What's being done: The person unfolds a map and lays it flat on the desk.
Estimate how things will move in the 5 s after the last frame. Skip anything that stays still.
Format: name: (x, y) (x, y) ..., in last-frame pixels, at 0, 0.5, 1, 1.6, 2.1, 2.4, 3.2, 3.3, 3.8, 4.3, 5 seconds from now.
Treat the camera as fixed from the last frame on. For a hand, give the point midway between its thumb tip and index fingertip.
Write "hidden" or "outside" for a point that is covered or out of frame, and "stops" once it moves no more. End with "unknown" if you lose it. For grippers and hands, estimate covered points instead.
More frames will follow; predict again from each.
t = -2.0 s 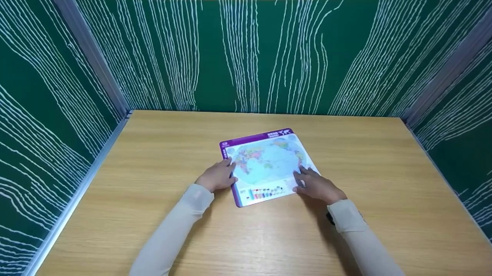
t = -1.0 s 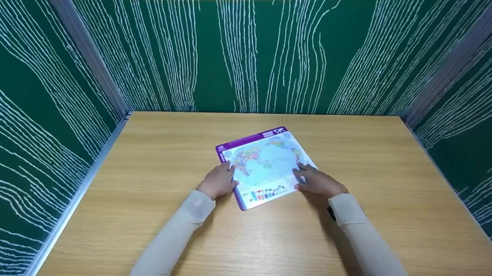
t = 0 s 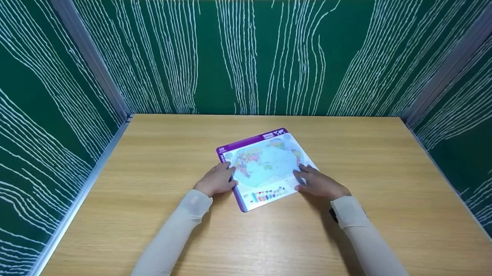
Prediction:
left hand: (247, 173) (243, 160) stops

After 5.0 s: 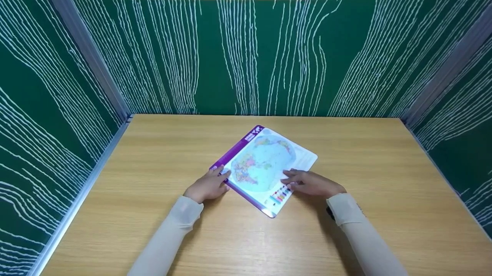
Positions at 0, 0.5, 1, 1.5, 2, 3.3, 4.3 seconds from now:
right hand: (294, 183) (293, 183) (294, 183) (287, 190) (282, 194) (284, 195) (292, 191)

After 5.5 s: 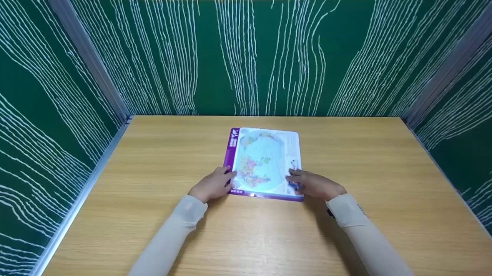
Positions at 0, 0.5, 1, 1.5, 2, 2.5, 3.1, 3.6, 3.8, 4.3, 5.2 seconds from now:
left hand: (246, 176) (245, 174) (242, 167) (242, 169) stops
right hand: (298, 175) (299, 181) (297, 182) (298, 182) (297, 179) (295, 176) (270, 176) (250, 178) (248, 179) (245, 179) (244, 180)

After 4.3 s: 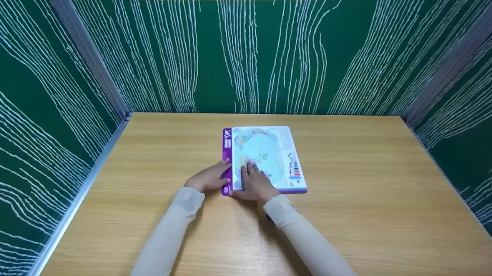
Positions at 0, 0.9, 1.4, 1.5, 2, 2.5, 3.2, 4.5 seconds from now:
purple-bordered folding world map: (261, 159) (261, 159) (261, 158) (261, 157) (261, 157) (263, 156) (268, 155) (279, 151)
right hand: (246, 177) (244, 178) (244, 176) (245, 176) (245, 174) (249, 171) (260, 163) (303, 158)

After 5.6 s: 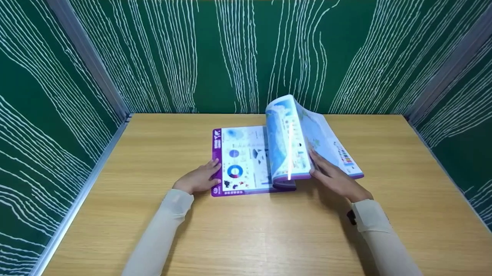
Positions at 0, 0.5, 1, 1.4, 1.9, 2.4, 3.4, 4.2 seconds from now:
left hand: (231, 170) (224, 169) (214, 167) (208, 167) (200, 164) (192, 163) unknown

